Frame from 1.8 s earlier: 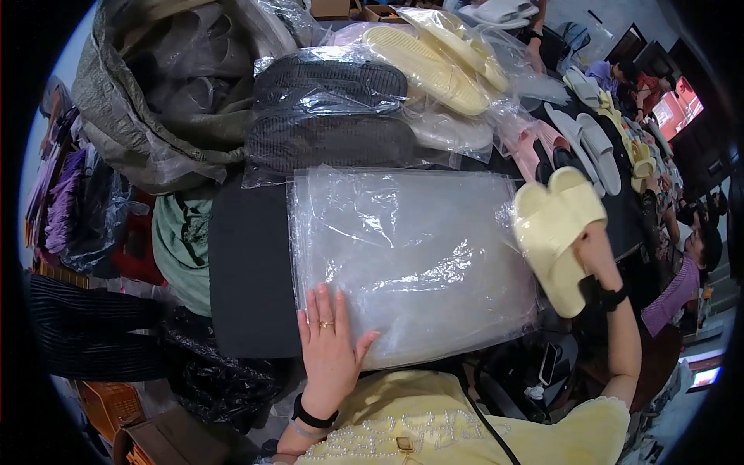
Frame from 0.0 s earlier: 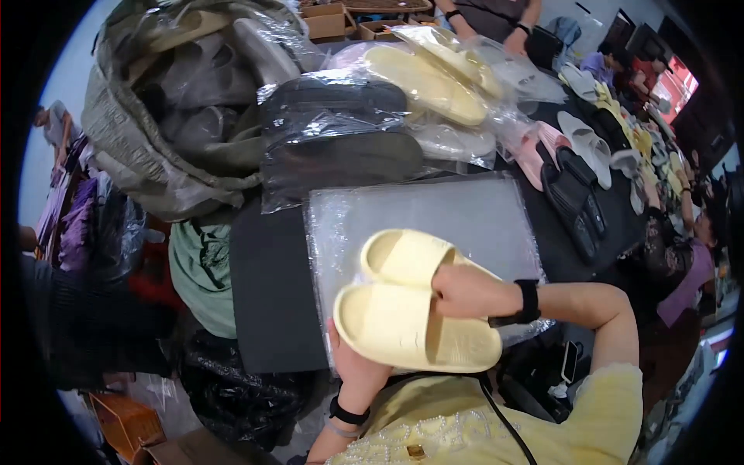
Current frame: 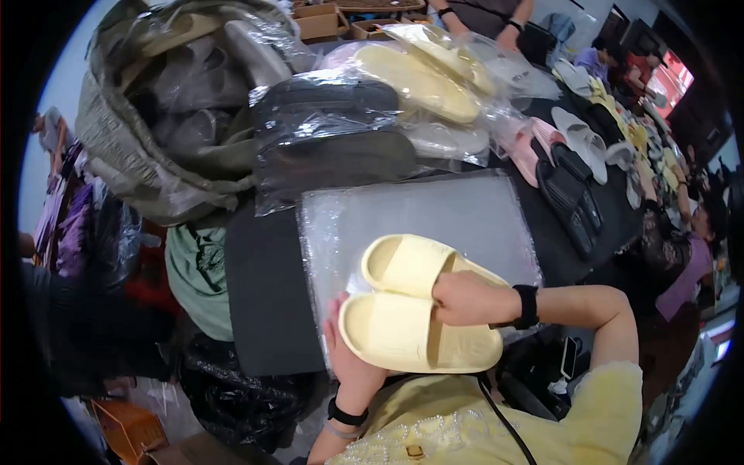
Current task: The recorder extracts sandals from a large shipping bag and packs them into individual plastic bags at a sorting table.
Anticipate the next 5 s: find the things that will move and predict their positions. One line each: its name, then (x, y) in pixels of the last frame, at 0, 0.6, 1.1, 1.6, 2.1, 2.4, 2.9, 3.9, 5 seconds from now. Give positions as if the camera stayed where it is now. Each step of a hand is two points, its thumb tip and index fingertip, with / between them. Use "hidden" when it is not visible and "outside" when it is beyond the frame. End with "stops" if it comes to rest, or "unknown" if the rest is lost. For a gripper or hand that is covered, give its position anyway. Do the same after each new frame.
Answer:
pair of pale yellow sandals: (422, 308) (538, 195) (544, 196) stops
pair of black ribbed sandals: (331, 135) (331, 135) (331, 135) (328, 134) (439, 239) (431, 247) (433, 243) (426, 271) (412, 265)
clear plastic bag: (334, 139) (334, 139) (334, 139) (335, 137) (432, 246) (438, 259) (450, 250) (440, 268) (450, 266)
right hand: (436, 306)/(438, 301) (545, 185)/(549, 187) (478, 209)/(467, 164) (404, 98)/(405, 105) (518, 335)/(515, 328) (530, 307)/(525, 302) (541, 237)/(530, 230) (557, 205)/(523, 216) (418, 284)/(418, 267)

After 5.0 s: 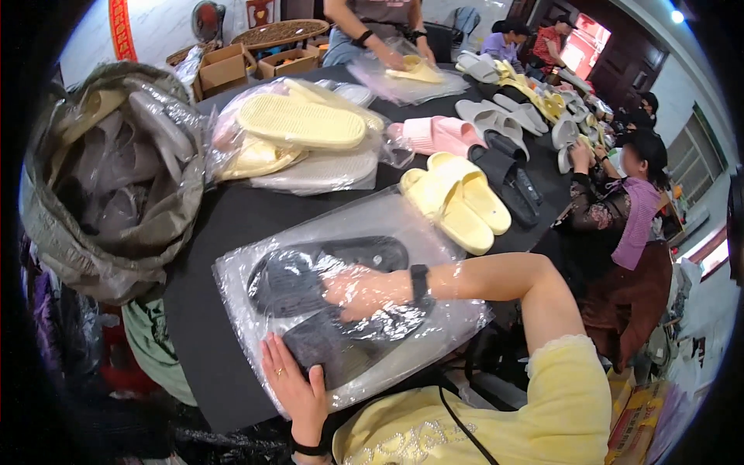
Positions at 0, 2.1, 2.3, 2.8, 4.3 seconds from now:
pair of black ribbed sandals: (331, 300) (374, 335) (421, 265) (335, 360) (335, 350)
clear plastic bag: (357, 296) (334, 299) stops
left hand: (319, 363)/(274, 339) (327, 369)/(293, 345) (332, 365)/(292, 342) (306, 380)/(291, 354) (241, 393)/(214, 374)
right hand: (343, 316)/(340, 299) (401, 327)/(401, 317) (433, 265)/(430, 252) (368, 350)/(364, 337) (365, 352)/(354, 344)

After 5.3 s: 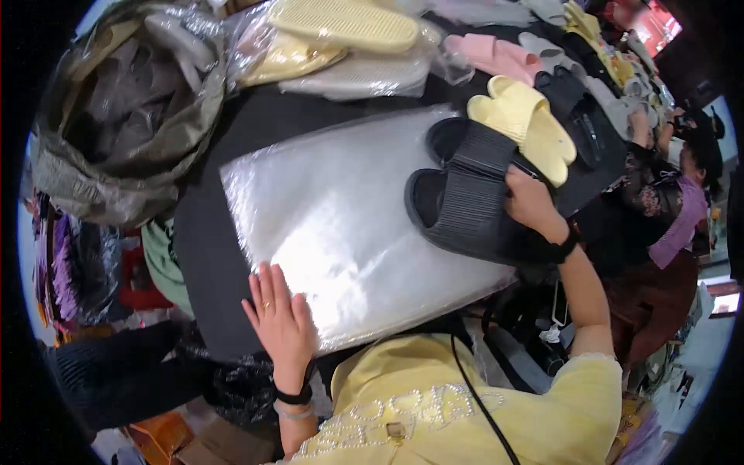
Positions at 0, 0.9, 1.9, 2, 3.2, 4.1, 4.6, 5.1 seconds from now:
pair of black ribbed sandals: (482, 192) (495, 114) stops
bagged light gray sandals: (181, 46) (181, 46) (158, 46) (161, 48) (455, 38) stops
bunch of bagged black and white sandals: hidden hidden hidden hidden (85, 126) (94, 108) (231, 22) (331, 40)
left hand: (298, 297)/(275, 268) (309, 304)/(280, 276) (191, 61)/(174, 76) (187, 66)/(182, 76) (139, 67)/(93, 88) (93, 107)/(89, 105) (279, 24)/(280, 12) (363, 79)/(376, 46)
right hand: (500, 194)/(497, 174) (471, 186)/(451, 161) (386, 193)/(364, 210) (388, 191)/(366, 208) (391, 189)/(372, 204) (397, 188)/(377, 206) (393, 186)/(371, 201) (390, 183)/(367, 198)

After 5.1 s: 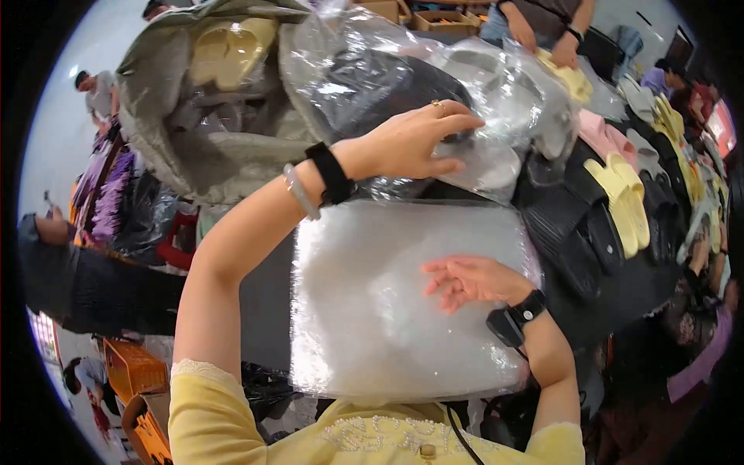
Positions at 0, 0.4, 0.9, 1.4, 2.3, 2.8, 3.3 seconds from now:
bunch of bagged black and white sandals: (436, 107) (428, 163) stops
bunch of bagged yellow and gray sandals: (223, 58) (223, 58) (211, 58) (223, 39) (423, 72) (430, 79) (430, 79)
bagged gray sandals: hidden hidden (183, 94) (183, 94) (183, 94) (222, 90) (231, 37)
left hand: (458, 160)/(478, 128) (232, 168)/(221, 163) (163, 92)/(183, 102) (195, 63)/(206, 66) (448, 58)/(444, 82) (226, 123)/(222, 132) (193, 21)/(206, 18)

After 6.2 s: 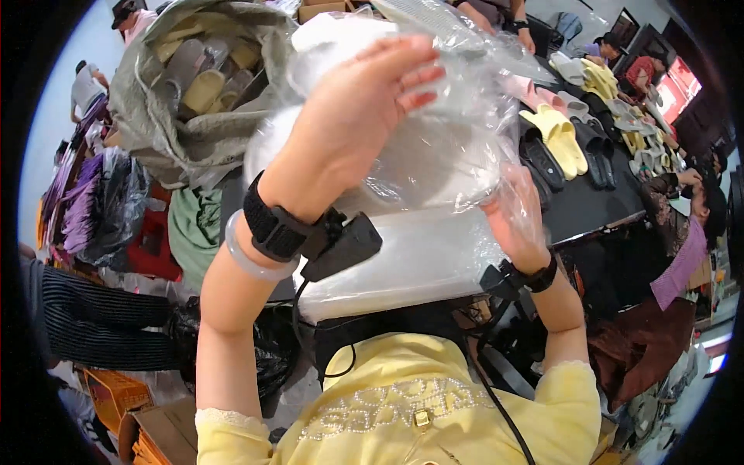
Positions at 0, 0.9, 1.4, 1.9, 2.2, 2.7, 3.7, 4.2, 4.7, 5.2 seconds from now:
pair of black ribbed sandals: (534, 163) (534, 163) (534, 163) (534, 163) (534, 163) (534, 163) (534, 163) (534, 163) (523, 154) (516, 135)
pair of white ribbed sandals: (389, 139) (377, 197) (376, 207) stops
clear plastic bag: (413, 139) (391, 209) (402, 215) stops
left hand: (400, 42)/(413, 50) (308, 268)/(293, 246) (305, 294)/(306, 256) (356, 277)/(315, 240) (358, 277)/(313, 236) (357, 283)/(311, 242) (354, 281)/(303, 243) (338, 285)/(309, 249) (338, 280)/(306, 248) (329, 289)/(307, 255)
right hand: (493, 179)/(490, 145) (468, 205)/(457, 196) (491, 200)/(489, 182) (475, 155)/(472, 139) (492, 142)/(497, 137) (443, 234)/(468, 231) (510, 249)/(503, 250) (514, 219)/(509, 202) (509, 189)/(514, 167) (502, 155)/(505, 147)

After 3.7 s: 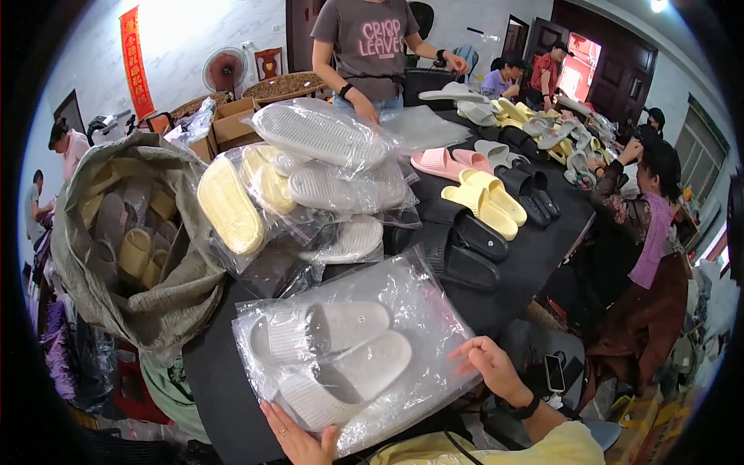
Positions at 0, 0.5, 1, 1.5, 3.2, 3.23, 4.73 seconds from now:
pair of black ribbed sandals: (456, 242) (456, 242) (457, 240) (445, 215) stops
pair of white ribbed sandals: (329, 358) (329, 358) (329, 358) (329, 358) (338, 354) (343, 345) (398, 322)
clear plastic bag: (358, 351) (356, 355) (358, 351) (358, 353) (348, 355) (346, 355) (339, 360)
left hand: (334, 426)/(274, 405) (321, 431)/(281, 409) (319, 427)/(279, 406) (313, 435)/(282, 414) (337, 416)/(287, 396) (340, 417)/(289, 396) (342, 423)/(299, 401)
right hand: (471, 351)/(464, 352) (466, 323)/(456, 307) (454, 279)/(452, 254) (437, 245)/(437, 234) (363, 349)/(356, 340) (370, 344)/(363, 336) (424, 308)/(407, 299)

